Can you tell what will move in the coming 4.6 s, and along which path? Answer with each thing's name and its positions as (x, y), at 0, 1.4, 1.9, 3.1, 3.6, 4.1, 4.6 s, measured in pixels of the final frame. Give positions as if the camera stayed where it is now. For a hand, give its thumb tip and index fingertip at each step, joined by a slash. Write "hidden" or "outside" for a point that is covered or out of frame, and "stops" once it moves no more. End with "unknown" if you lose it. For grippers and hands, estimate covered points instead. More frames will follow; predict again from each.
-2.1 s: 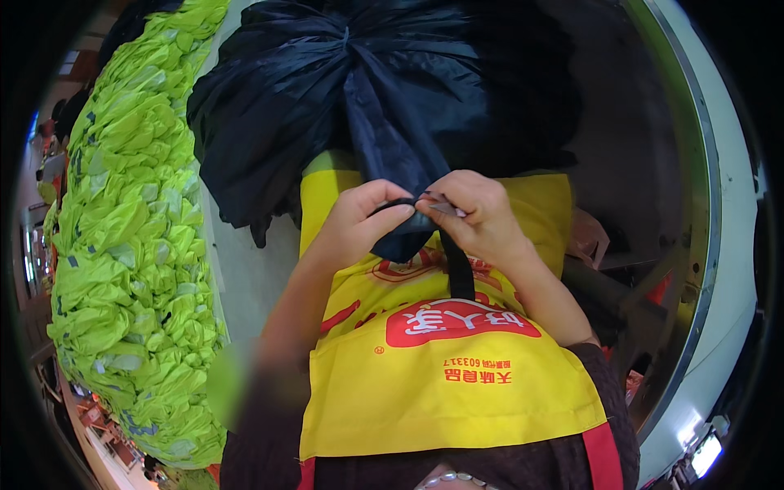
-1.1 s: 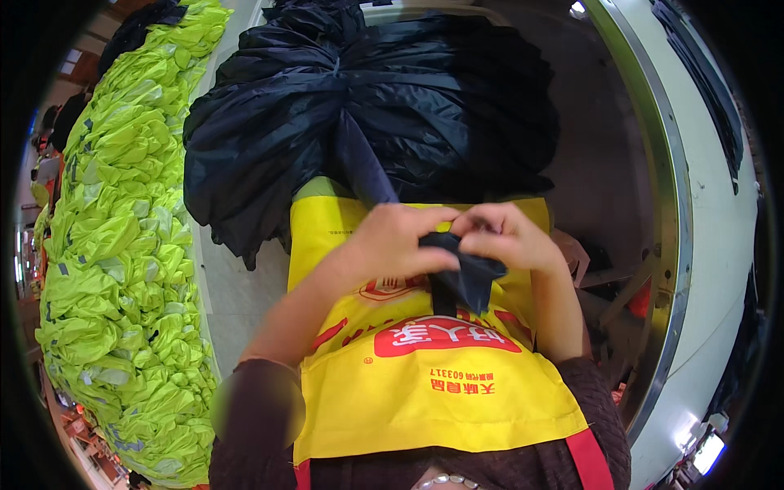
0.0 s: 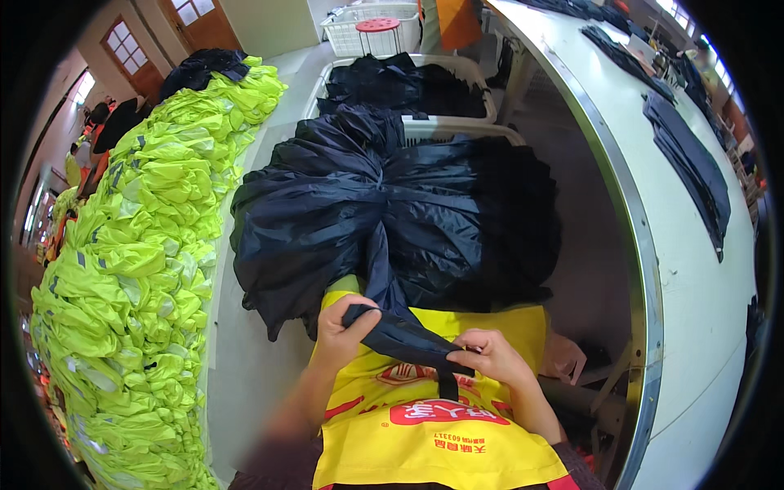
metal thread snips: (473, 349) (494, 312) (507, 284) (439, 341) (438, 301) (445, 316) (468, 324)
navy nylon garment: (402, 333) (410, 339) (268, 292) (284, 319) stops
navy nylon garment: hidden hidden hidden (421, 354) (402, 351) (392, 351) (384, 347)
left hand: (377, 315)/(374, 309) (378, 303)/(386, 317) (220, 291)/(229, 288) (225, 326)/(221, 326) (378, 351)/(379, 342) (338, 339)/(337, 328) (325, 335)/(322, 320)
right hand: (452, 356)/(456, 351) (482, 312)/(477, 322) (493, 286)/(500, 284) (423, 358)/(430, 352) (426, 310)/(414, 318) (426, 335)/(425, 330) (447, 336)/(449, 339)

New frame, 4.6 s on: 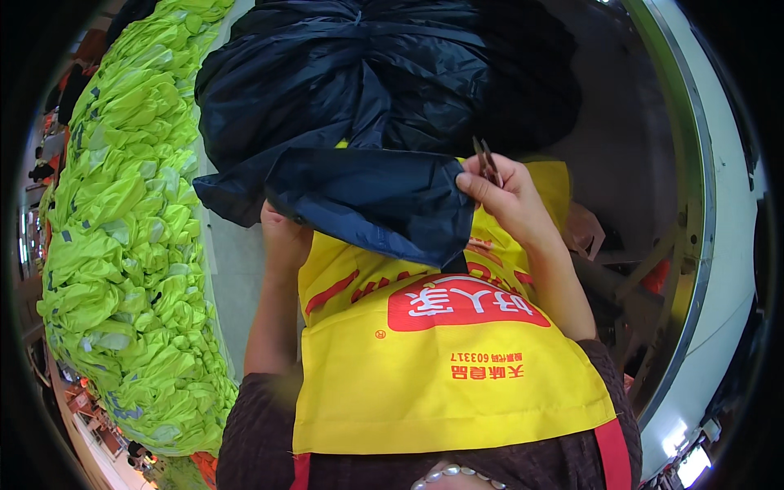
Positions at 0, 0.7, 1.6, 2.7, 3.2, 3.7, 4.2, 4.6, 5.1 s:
metal thread snips: (488, 163) (492, 194) (460, 152) (444, 178) (515, 119) (479, 185) (465, 186) (524, 147) (532, 108)
navy nylon garment: (377, 200) (393, 198) (392, 200) (427, 223) (448, 222) (444, 226) (445, 231) (431, 225) (242, 184)
left hand: (302, 197)/(296, 178) (333, 182)/(334, 151) (332, 155)/(342, 158) (379, 153)/(392, 155) (403, 165)/(416, 162) (405, 162)/(419, 157) (421, 171)/(431, 162) (385, 166)/(397, 160) (175, 235)/(170, 241)
right hand: (461, 179)/(462, 184) (447, 204)/(459, 187) (445, 166)/(448, 174) (426, 172)/(420, 150) (493, 131)/(479, 143) (482, 203)/(483, 172) (470, 203)/(474, 174) (520, 159)/(509, 148) (521, 111)/(533, 112)

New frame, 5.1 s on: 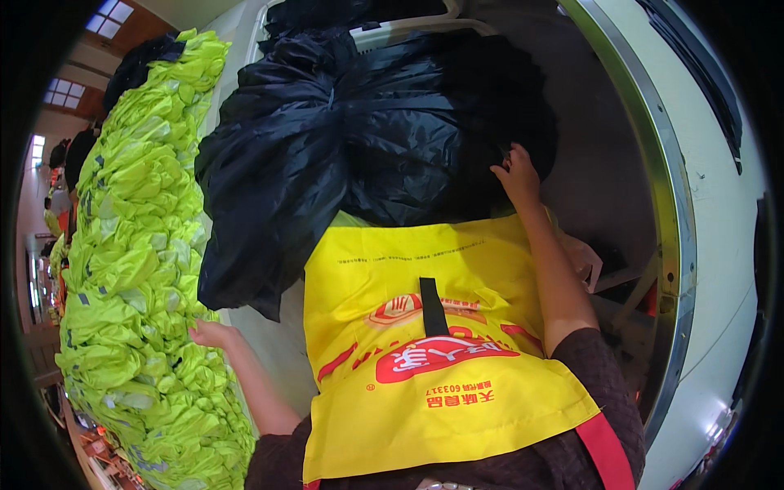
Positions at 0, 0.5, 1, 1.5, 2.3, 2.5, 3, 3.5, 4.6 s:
metal thread snips: (507, 159) (531, 175) (570, 205) (491, 251) (509, 240) (483, 279) (439, 248) (471, 243) (453, 266)
navy nylon garment: hidden (490, 174) (427, 243) (412, 275) (387, 273) (374, 282) (374, 333) (381, 290) (393, 299)
left hand: (193, 316)/(188, 319) (449, 266)/(447, 239) (396, 217)/(418, 221) (375, 228)/(372, 218) (323, 220)/(332, 216) (321, 223)/(334, 219) (395, 274)/(398, 253) (375, 247)/(387, 244) (396, 250)/(409, 255)
right hand: (497, 165)/(509, 164) (477, 186)/(484, 183) (543, 214)/(542, 189) (472, 267)/(466, 264) (481, 258)/(485, 247) (459, 288)/(472, 280) (416, 262)/(416, 238) (442, 239)/(444, 224) (458, 279)/(452, 243)

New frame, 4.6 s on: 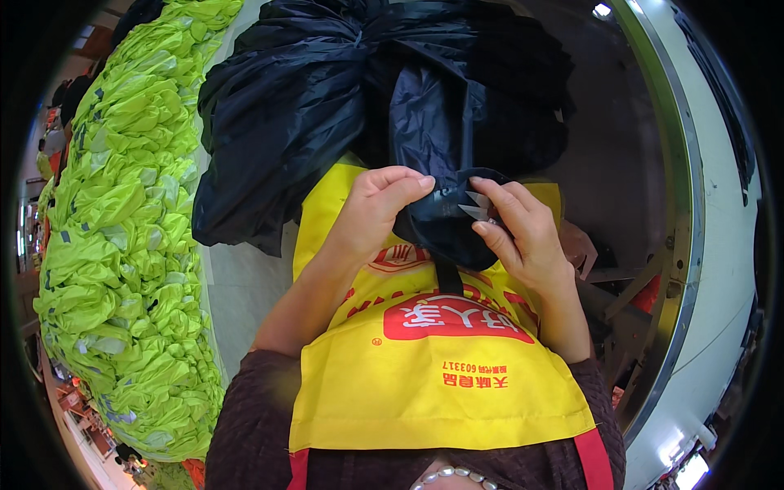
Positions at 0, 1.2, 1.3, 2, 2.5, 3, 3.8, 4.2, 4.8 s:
metal thread snips: (479, 207) (519, 174) (511, 179) (512, 220) (481, 179) (459, 154) (501, 162) (468, 169) (540, 212)
navy nylon garment: (443, 206) (451, 206) (451, 206) (387, 179) (248, 218) stops
navy nylon garment: hidden hidden hidden hidden hidden (412, 154) (415, 190) (400, 208) (396, 242)
left hand: (423, 179)/(435, 188) (424, 187)/(438, 190) (424, 188)/(437, 190) (294, 154)/(308, 147) (200, 217)/(203, 215) (463, 215)/(449, 184) (338, 158)/(370, 159) (413, 258)/(383, 208) (357, 204)/(375, 197)
right hand: (482, 221)/(481, 183) (490, 207)/(490, 186) (481, 209)/(486, 185) (476, 206)/(477, 205) (507, 128)/(514, 113) (441, 171)/(452, 174) (468, 182)/(479, 189) (428, 178)/(438, 199) (475, 216)/(492, 170)

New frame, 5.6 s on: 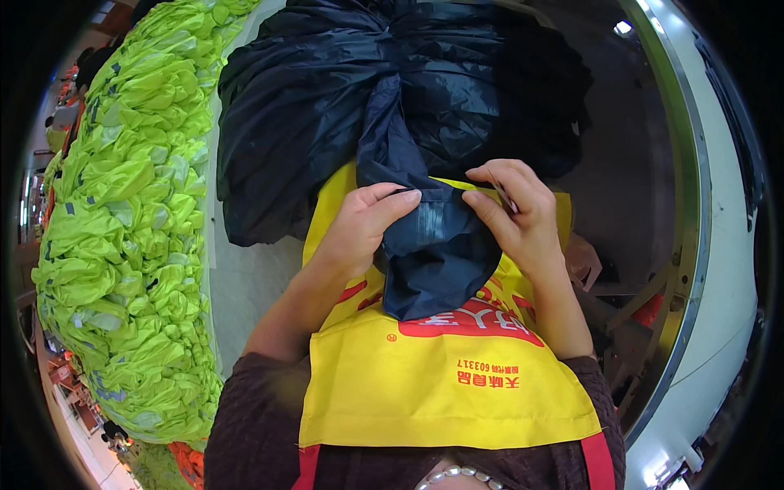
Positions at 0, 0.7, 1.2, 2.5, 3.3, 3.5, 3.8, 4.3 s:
metal thread snips: (505, 198) (466, 208) (457, 300) (477, 207) (472, 208) (518, 158) (555, 142) (556, 136)
navy nylon garment: (431, 243) (432, 245) (449, 234) (448, 249) (419, 230) (204, 133) (256, 161) (256, 161)
left hand: (412, 193)/(427, 196) (421, 196)/(432, 203) (431, 199)/(440, 206) (436, 187)/(454, 197) (366, 185)/(377, 182) (158, 177)/(169, 160) (209, 203)/(212, 202) (310, 115)/(308, 101)
right hand: (470, 200)/(474, 183) (446, 215)/(461, 202) (457, 289)/(460, 282) (479, 222)/(480, 184) (448, 205)/(459, 195) (502, 154)/(500, 161) (543, 134)/(537, 142) (536, 127)/(533, 137)

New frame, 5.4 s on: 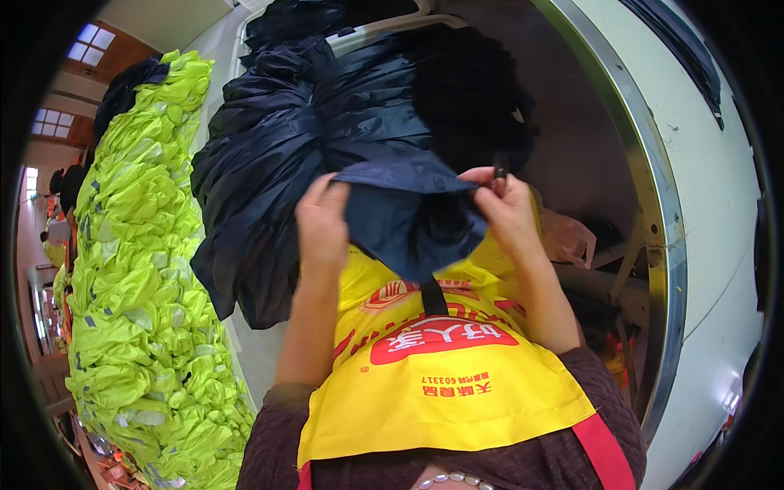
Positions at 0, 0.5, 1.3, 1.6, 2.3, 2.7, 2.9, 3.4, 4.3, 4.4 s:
metal thread snips: (500, 171) (479, 210) (455, 201) (478, 209) (451, 273) (440, 222) (438, 224) (438, 225) (436, 220) (446, 216)
navy nylon garment: (410, 211) (416, 251) (404, 271) (407, 261) (411, 255) (411, 260) stops
left hand: (356, 186)/(363, 189) (389, 279)/(372, 197) (401, 239)/(406, 240) (401, 220)/(413, 225) (402, 210)/(417, 223) (400, 208)/(416, 222) (398, 206)/(413, 219) (403, 208)/(420, 217) stops
right hand: (468, 192)/(460, 177) (455, 215)/(454, 205) (436, 214)/(430, 223) (445, 209)/(447, 192) (434, 285)/(436, 265) (450, 237)/(440, 202) (450, 236)/(439, 201) (452, 239)/(442, 203) (447, 229)/(437, 204) (449, 226)/(444, 198)

